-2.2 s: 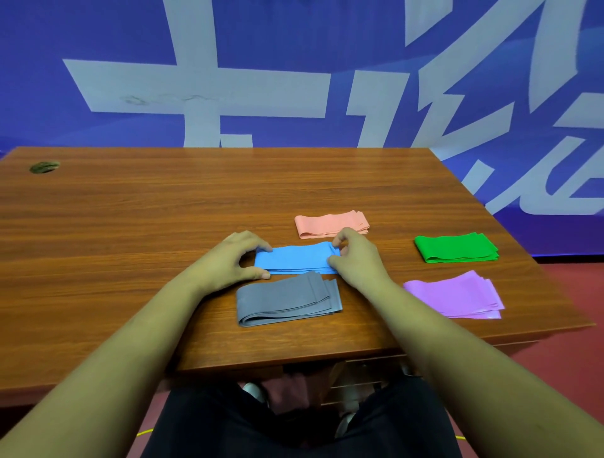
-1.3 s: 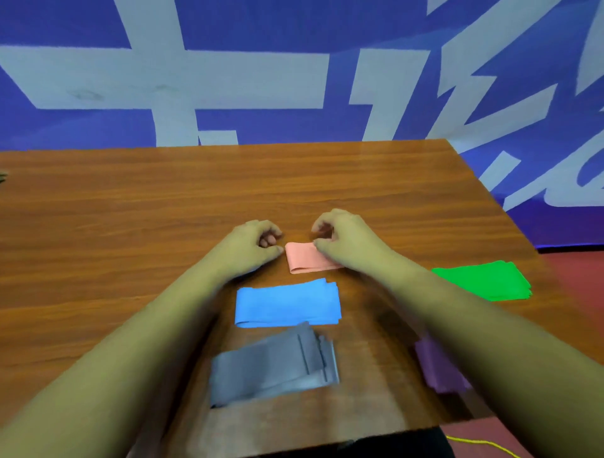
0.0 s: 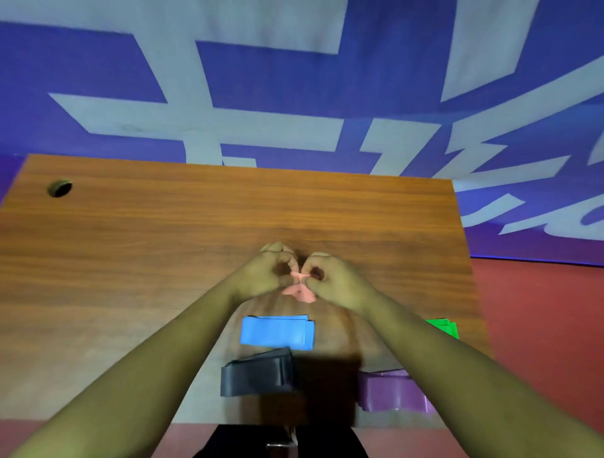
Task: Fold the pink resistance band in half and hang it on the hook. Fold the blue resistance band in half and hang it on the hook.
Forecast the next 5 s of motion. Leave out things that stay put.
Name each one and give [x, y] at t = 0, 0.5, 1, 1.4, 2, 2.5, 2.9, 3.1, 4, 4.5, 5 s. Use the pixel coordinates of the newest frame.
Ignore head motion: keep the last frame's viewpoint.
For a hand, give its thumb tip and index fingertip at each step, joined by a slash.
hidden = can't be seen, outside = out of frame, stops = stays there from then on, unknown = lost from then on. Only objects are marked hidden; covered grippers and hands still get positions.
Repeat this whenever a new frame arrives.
pink resistance band: [301, 288] [315, 182] outside outside hidden hidden hidden hidden outside stops
blue resistance band: [277, 332] [277, 332] [277, 332] [277, 332] [277, 332] [277, 332] [277, 332] [277, 332] [277, 332] [277, 332] [257, 329]
left hand: [294, 283]/[297, 276] [306, 177]/[306, 167] outside unknown
right hand: [306, 281]/[303, 279] [331, 162]/[332, 162] outside unknown

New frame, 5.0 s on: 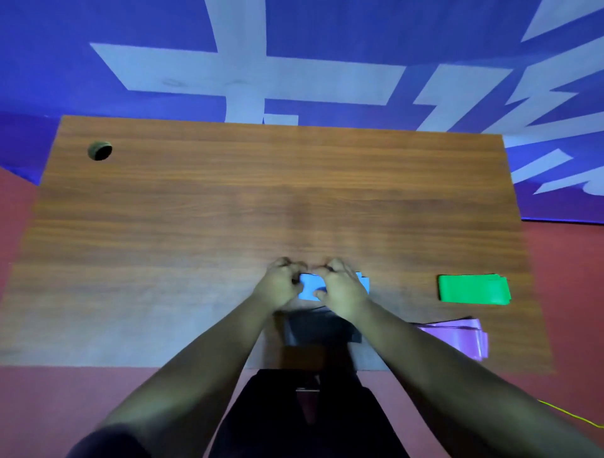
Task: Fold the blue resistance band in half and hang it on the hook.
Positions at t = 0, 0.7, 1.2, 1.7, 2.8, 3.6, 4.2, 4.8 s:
blue resistance band: [312, 286] [316, 286] [339, 232] [444, 118] hidden hidden hidden outside
left hand: [301, 287]/[306, 275] [304, 286]/[307, 277] [331, 234]/[326, 226] [465, 144]/[483, 59] unknown
right hand: [320, 290]/[321, 272] [317, 290]/[313, 275] [347, 229]/[346, 224] [467, 114]/[427, 116] unknown

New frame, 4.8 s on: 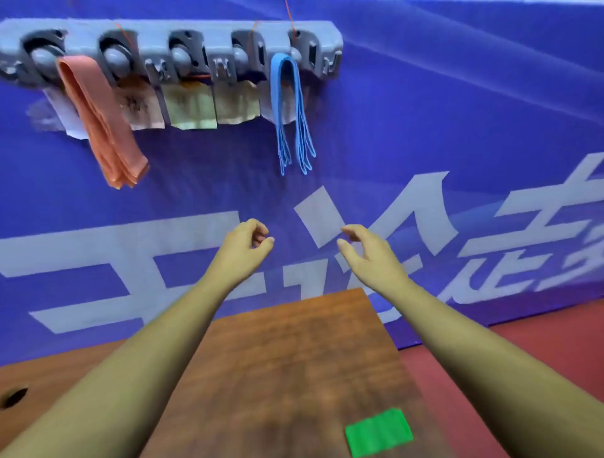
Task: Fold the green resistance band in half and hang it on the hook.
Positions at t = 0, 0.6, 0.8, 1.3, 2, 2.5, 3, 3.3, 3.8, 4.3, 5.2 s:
green resistance band: [378, 432] [378, 432] [378, 432] [361, 441] [358, 430] [333, 386] [282, 341] [226, 304] [172, 223] [147, 112] [153, 62]
left hand: [270, 239]/[267, 237] [333, 411]/[335, 412] [346, 430]/[343, 430] [348, 446]/[352, 433] [350, 434]/[349, 423] [333, 384]/[325, 374] [271, 355]/[274, 329] [234, 315]/[236, 294] [163, 236]/[155, 208] [125, 126]/[111, 114] [118, 60]/[130, 55]
right hand: [342, 241]/[342, 231] [382, 420]/[380, 408] [384, 436]/[376, 418] [371, 443]/[361, 420] [362, 437]/[363, 426] [336, 386]/[340, 378] [290, 340]/[285, 334] [235, 307]/[232, 303] [178, 237]/[171, 221] [164, 117]/[142, 102] [170, 76]/[157, 64]

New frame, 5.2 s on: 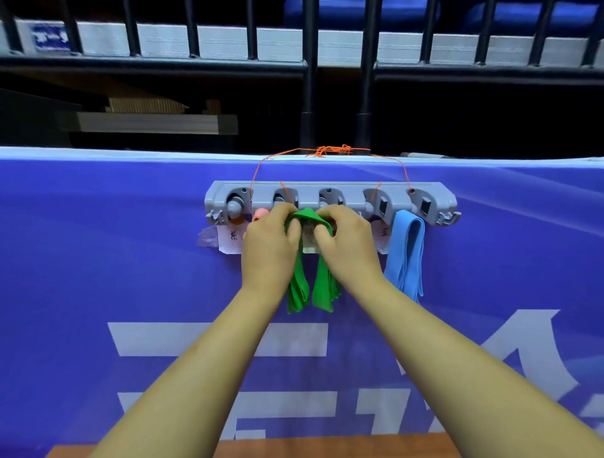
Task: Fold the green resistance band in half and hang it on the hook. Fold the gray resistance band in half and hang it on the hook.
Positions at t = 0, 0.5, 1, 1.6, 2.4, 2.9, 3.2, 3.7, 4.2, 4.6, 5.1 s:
green resistance band: [309, 216] [309, 218] [308, 217] [304, 244] stops
gray resistance band: outside outside outside outside outside outside outside outside outside [247, 436] [296, 338]
left hand: [292, 219]/[299, 215] [300, 222]/[306, 209] [298, 224]/[307, 211] [288, 348]/[288, 343] outside outside outside outside outside outside/[251, 424] [300, 353]/[294, 333]
right hand: [323, 228]/[313, 219] [317, 226]/[312, 215] [318, 223]/[309, 213] [336, 351]/[344, 327] outside outside outside outside outside [260, 447]/[261, 428] [310, 347]/[308, 336]

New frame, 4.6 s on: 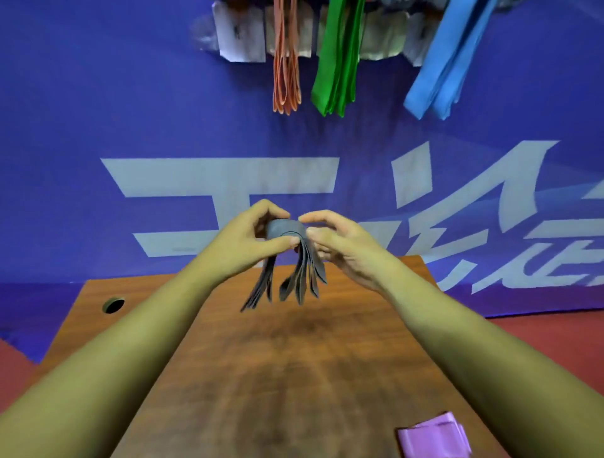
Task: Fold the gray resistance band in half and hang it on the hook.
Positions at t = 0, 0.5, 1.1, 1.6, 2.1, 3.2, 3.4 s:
gray resistance band: [288, 229] [346, 126] [403, 68] outside outside outside [416, 7]
left hand: [300, 240]/[290, 221] [354, 135]/[341, 124] [412, 97]/[403, 61] outside outside [403, 1]/outside [400, 6]/outside
right hand: [303, 234]/[299, 224] [358, 137]/[353, 129] [419, 75]/[421, 68] outside outside [436, 0]/outside [441, 6]/outside

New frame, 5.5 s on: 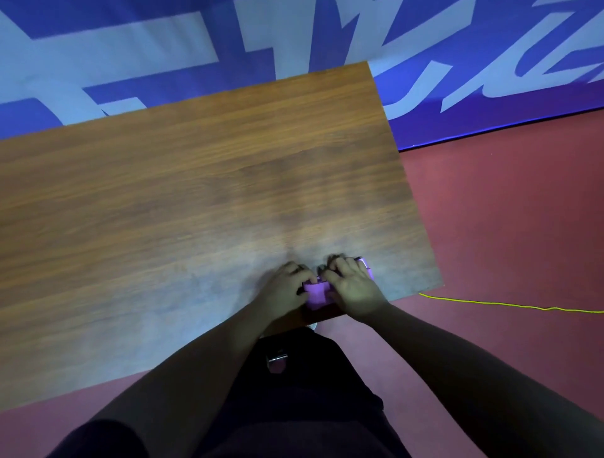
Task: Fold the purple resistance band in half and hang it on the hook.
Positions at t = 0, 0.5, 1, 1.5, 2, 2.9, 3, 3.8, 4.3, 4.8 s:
purple resistance band: [319, 294] [320, 295] [289, 226] [146, 128] hidden hidden hidden hidden hidden hidden
left hand: [306, 297]/[313, 286] [308, 296]/[315, 283] [277, 250]/[277, 213] [141, 152]/[127, 98] unknown
right hand: [332, 297]/[326, 276] [327, 294]/[322, 284] [297, 223]/[294, 217] [184, 136]/[168, 115] unknown

